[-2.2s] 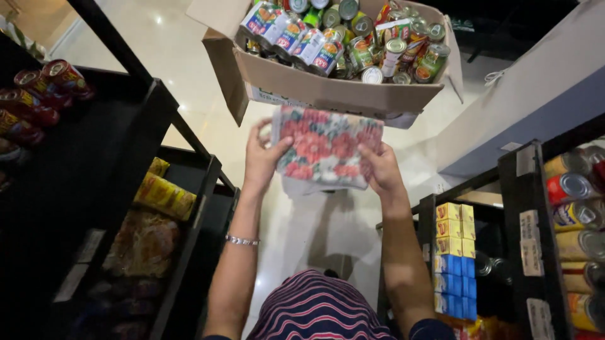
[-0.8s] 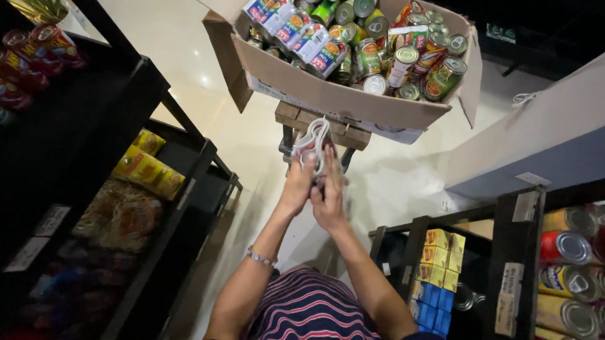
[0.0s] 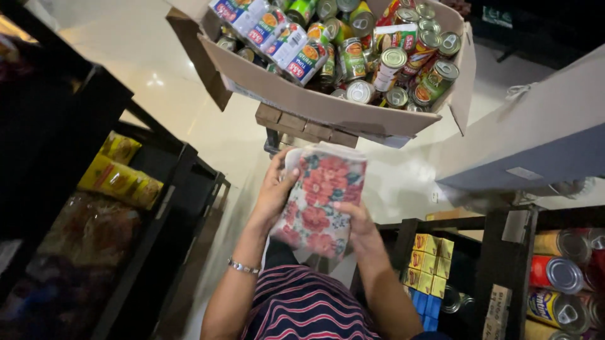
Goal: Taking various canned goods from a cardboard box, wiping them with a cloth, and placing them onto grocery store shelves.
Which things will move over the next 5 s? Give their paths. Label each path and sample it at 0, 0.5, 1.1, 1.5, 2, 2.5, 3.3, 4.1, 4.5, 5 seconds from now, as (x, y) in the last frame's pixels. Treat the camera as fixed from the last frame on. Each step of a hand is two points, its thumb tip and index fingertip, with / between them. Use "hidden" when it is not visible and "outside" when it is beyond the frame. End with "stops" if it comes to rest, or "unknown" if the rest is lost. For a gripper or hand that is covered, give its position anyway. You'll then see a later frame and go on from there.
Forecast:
floral cloth: (321, 200) (307, 136) (337, 115) (392, 112) (411, 109) (403, 82) (355, 82) (255, 176) (185, 255) outside
red Fresca can: (359, 93) (359, 93) (359, 93) (359, 93) (359, 93) (371, 75) (298, 50) (246, 166) (162, 303) outside
left hand: (302, 174)/(298, 153) (332, 158)/(338, 118) (334, 145)/(340, 98) (334, 106)/(338, 79) (375, 98)/(353, 79) (354, 62)/(355, 41) (298, 53)/(288, 24) (262, 181)/(215, 168) (188, 305)/(134, 316) outside
right hand: (329, 208)/(324, 186) (335, 155)/(321, 141) (341, 135)/(342, 118) (420, 113)/(417, 98) (414, 112)/(409, 102) (414, 69)/(413, 52) (358, 97)/(350, 83) (275, 146)/(250, 148) (168, 253)/(162, 256) outside

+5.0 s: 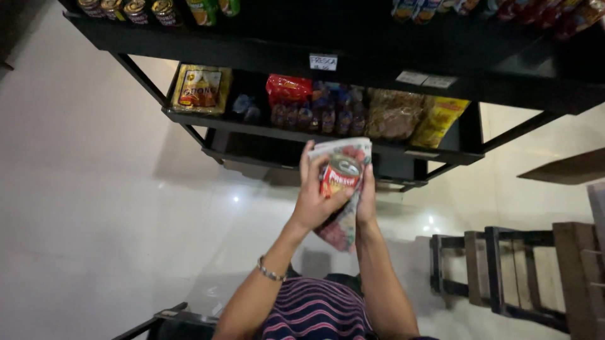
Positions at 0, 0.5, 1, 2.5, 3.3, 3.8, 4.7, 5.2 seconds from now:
floral cloth: (342, 194) (327, 150) (274, 88) (226, 134) (165, 95) (199, 52) (271, 11) (283, 14)
red Fresca can: (339, 178) (316, 135) (289, 122) (233, 111) (205, 28) (260, 17) outside outside
left hand: (349, 190)/(324, 158) (330, 156)/(310, 117) (305, 139)/(267, 99) (228, 127)/(221, 104) (170, 70)/(172, 69) (233, 28)/(233, 25) outside (316, 2)/outside
right hand: (370, 167)/(345, 158) (350, 137)/(375, 113) (278, 134)/(296, 93) (223, 123)/(240, 88) (199, 42)/(217, 13) (253, 28)/outside outside outside

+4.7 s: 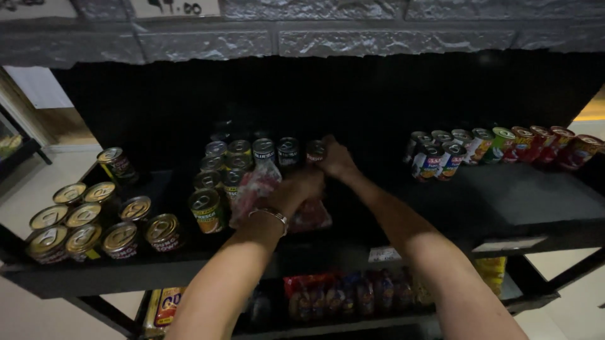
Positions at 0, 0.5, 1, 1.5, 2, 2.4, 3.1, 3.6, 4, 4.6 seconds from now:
floral cloth: (279, 200) (306, 207) outside outside outside hidden hidden hidden outside outside
left hand: (322, 181)/(320, 177) (344, 189)/(338, 184) outside outside outside outside unknown
right hand: (310, 159)/(319, 145) (321, 163)/(329, 150) outside unknown

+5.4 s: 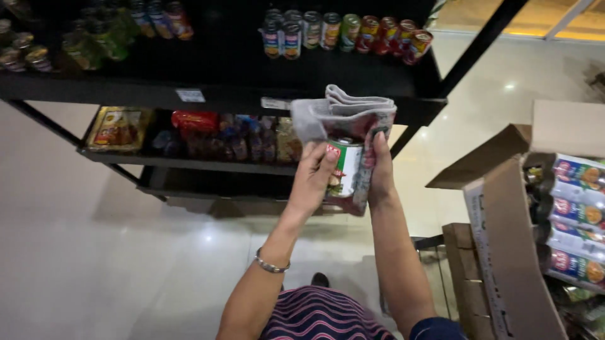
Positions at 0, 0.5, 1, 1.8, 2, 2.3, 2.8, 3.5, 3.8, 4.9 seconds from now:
floral cloth: (348, 132) (390, 132) (324, 142) (303, 109) (288, 105) (268, 78) (273, 81) (275, 69) (341, 98) outside
green and white 555 can: (342, 168) (393, 162) (316, 130) (318, 102) (326, 49) (314, 34) (305, 31) (309, 36) stops
left hand: (336, 154)/(335, 152) (401, 176)/(369, 142) (327, 145)/(308, 129) (315, 141)/(300, 114) (284, 105)/(252, 76) (273, 45)/(268, 20) (290, 60)/(288, 40) (285, 40)/(281, 24) (323, 69)/(324, 46) outside
right hand: (383, 134)/(363, 118) (420, 130)/(398, 124) (330, 141)/(349, 112) (323, 125)/(337, 97) (334, 70)/(349, 43) (312, 51)/(319, 31) (307, 51)/(311, 33) (330, 48)/(326, 43) (349, 131)/(351, 109) outside

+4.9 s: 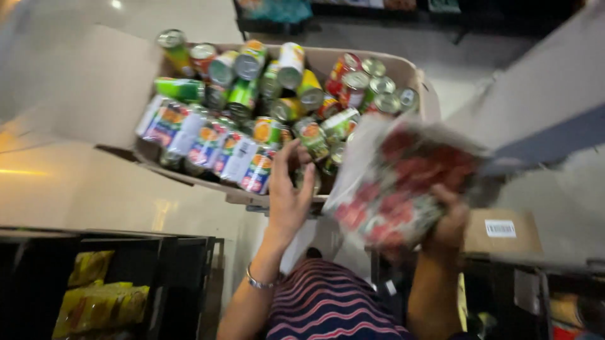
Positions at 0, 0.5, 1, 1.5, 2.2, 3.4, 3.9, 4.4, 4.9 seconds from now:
floral cloth: (402, 181) (446, 198) (400, 183) (322, 164) (184, 299) outside outside outside outside
yellow and white 555 can: hidden (358, 147) (358, 176) (270, 171) (198, 332) outside outside outside outside
left hand: (313, 166)/(297, 142) (366, 160)/(352, 125) (360, 195)/(341, 160) (262, 180)/(270, 152) (208, 329)/(155, 317) outside outside outside outside
right hand: (440, 189)/(435, 162) (470, 207)/(481, 182) (384, 188)/(402, 164) (334, 173)/(319, 154) (192, 300)/(164, 272) outside outside outside outside

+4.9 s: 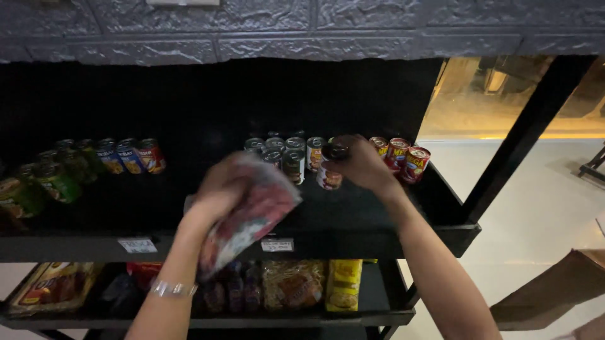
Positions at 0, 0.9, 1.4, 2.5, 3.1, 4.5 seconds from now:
floral cloth: (248, 212) (304, 205) outside hidden hidden outside
yellow and white 555 can: (332, 166) (319, 173) stops
left hand: (245, 179)/(252, 169) (315, 192)/(331, 168) outside unknown
right hand: (325, 165)/(332, 148) (342, 167)/(338, 161) outside unknown

